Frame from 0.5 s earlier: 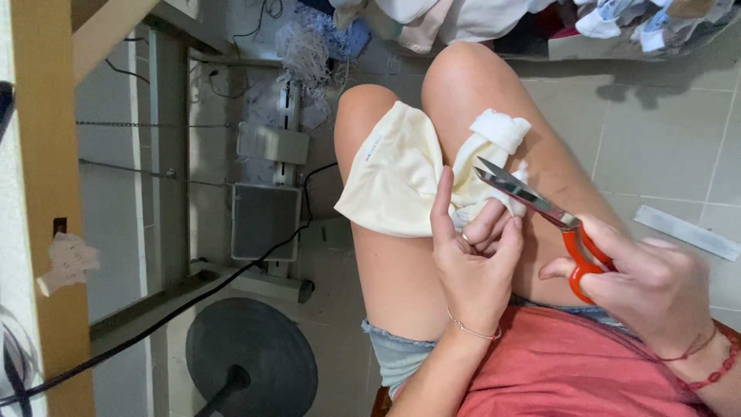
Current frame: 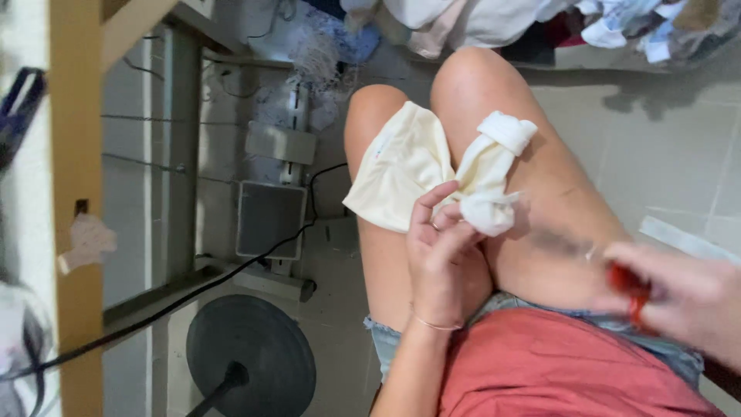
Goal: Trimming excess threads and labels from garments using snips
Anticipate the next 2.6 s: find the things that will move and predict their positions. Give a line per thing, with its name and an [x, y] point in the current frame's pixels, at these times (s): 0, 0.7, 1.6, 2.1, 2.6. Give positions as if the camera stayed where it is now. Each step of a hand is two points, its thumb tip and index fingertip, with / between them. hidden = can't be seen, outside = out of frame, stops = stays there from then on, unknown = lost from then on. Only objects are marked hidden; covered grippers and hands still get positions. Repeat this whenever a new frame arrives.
red-handled scissors: [600, 264] [539, 316] [539, 316] hidden hidden
small cream garment with white cuffs: [431, 176] [415, 196] [424, 105] hidden hidden
left hand: [474, 224]/[454, 187] [466, 291]/[452, 262] [304, 204]/[306, 192] outside [497, 312]/[494, 300]
right hand: [596, 307]/[607, 268] [543, 240]/[513, 233] [576, 46]/[600, 10] unknown

